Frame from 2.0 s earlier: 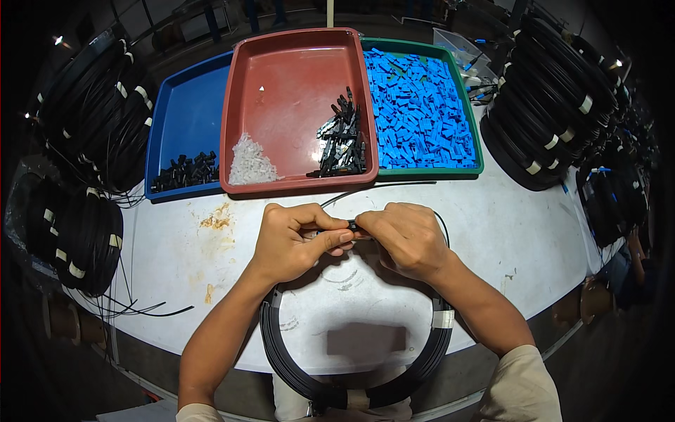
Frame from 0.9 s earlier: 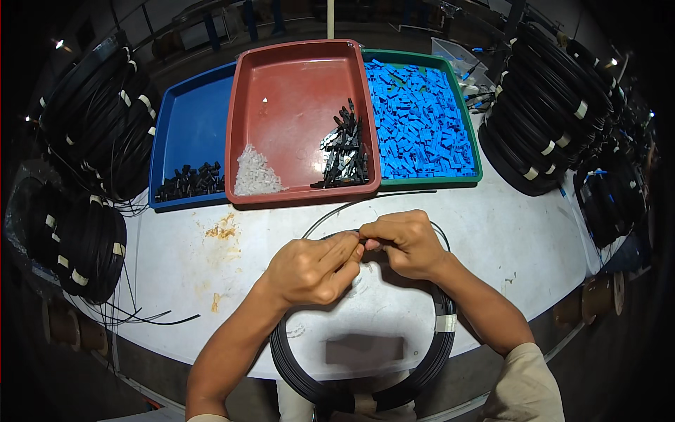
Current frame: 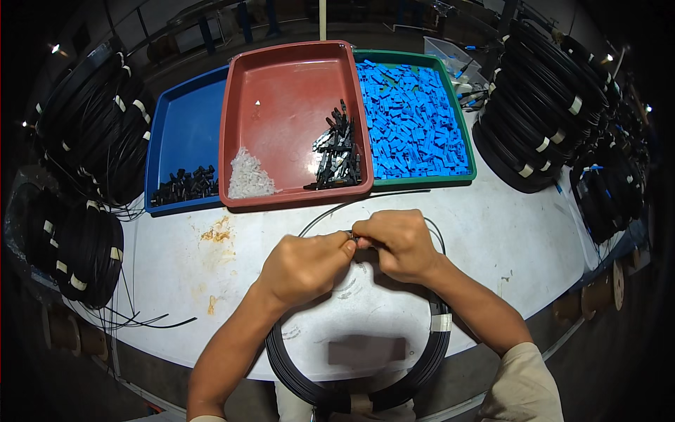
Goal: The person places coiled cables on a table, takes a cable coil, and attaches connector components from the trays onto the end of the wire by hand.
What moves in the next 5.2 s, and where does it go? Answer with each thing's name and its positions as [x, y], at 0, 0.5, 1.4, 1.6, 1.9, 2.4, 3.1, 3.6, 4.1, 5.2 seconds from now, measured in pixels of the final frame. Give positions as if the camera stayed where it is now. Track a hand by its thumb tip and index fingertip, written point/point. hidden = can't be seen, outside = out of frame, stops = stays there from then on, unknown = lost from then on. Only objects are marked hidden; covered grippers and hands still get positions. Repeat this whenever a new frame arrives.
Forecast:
left hand: [346, 251]/[338, 255] [345, 247]/[344, 243] [347, 243]/[346, 245] [349, 246]/[348, 240] [345, 242]/[341, 244] [350, 249]/[347, 243] [347, 248]/[343, 245] [344, 247]/[341, 249] [347, 248]/[341, 246] [339, 244]/[315, 183]
right hand: [363, 242]/[356, 230] [365, 248]/[361, 232] [363, 246]/[359, 233] [364, 243]/[357, 230] [359, 234]/[353, 225] [367, 248]/[360, 234] [367, 247]/[361, 234] [363, 239]/[356, 229] [365, 245]/[359, 232] [369, 230]/[367, 201]

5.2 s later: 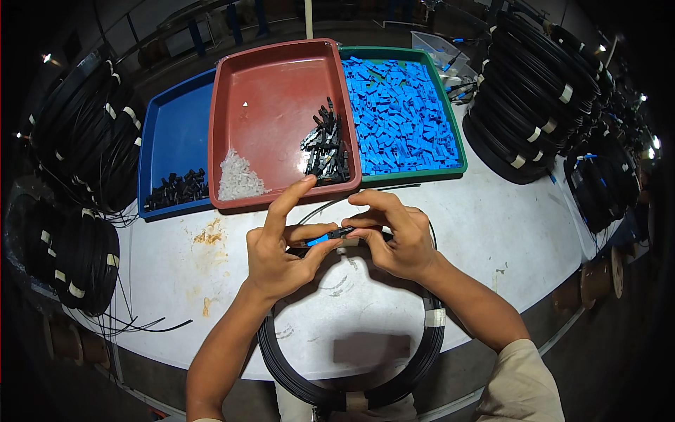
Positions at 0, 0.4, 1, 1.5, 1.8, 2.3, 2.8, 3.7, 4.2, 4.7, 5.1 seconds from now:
taped black cable coil: [351, 318] [352, 319] [358, 308] [315, 339] [322, 399] [354, 358] [354, 346] [354, 346] [348, 342] [342, 331] [336, 324]
blue and black cable connector: [326, 237] [329, 223] [336, 224] [338, 182] [429, 308] [449, 287] [459, 275] [459, 275] hidden hidden hidden
left hand: [329, 241]/[301, 181] [331, 234]/[290, 168] [323, 407]/[292, 386] outside/[253, 397] outside outside [365, 405]/outside [369, 408]/[385, 412] [350, 410]/[370, 417] [301, 406]/[317, 398] [152, 205]/[165, 202]
right hand: [358, 227]/[355, 197] [356, 224]/[353, 200] [356, 245]/[348, 204] [365, 244]/[358, 186] [360, 264]/[387, 192] [404, 272]/[432, 246] [465, 240]/[456, 226] [363, 193]/[363, 188] [319, 211]/[324, 215] [326, 231]/[332, 232] [330, 238]/[336, 237]

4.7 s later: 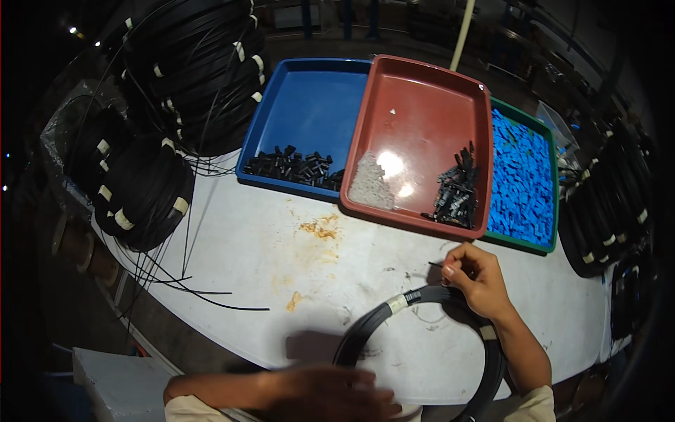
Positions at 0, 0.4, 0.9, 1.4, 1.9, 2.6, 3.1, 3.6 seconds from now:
small black connector boot: hidden hidden hidden hidden hidden hidden [276, 152] [324, 144]
left hand: [352, 421]/[373, 417] [256, 168]/[272, 170] [255, 144]/[272, 139] [270, 158]/[275, 152] [278, 141]/[282, 135] [269, 144]/[276, 139] [276, 157]/[279, 147] [327, 154]/[324, 143]
right hand: [442, 267]/[445, 270] [444, 275]/[447, 276] [446, 271]/[449, 272] [448, 270]/[452, 271] [448, 268]/[450, 269] [444, 271]/[447, 272] [445, 271]/[448, 269] [451, 260]/[451, 257]

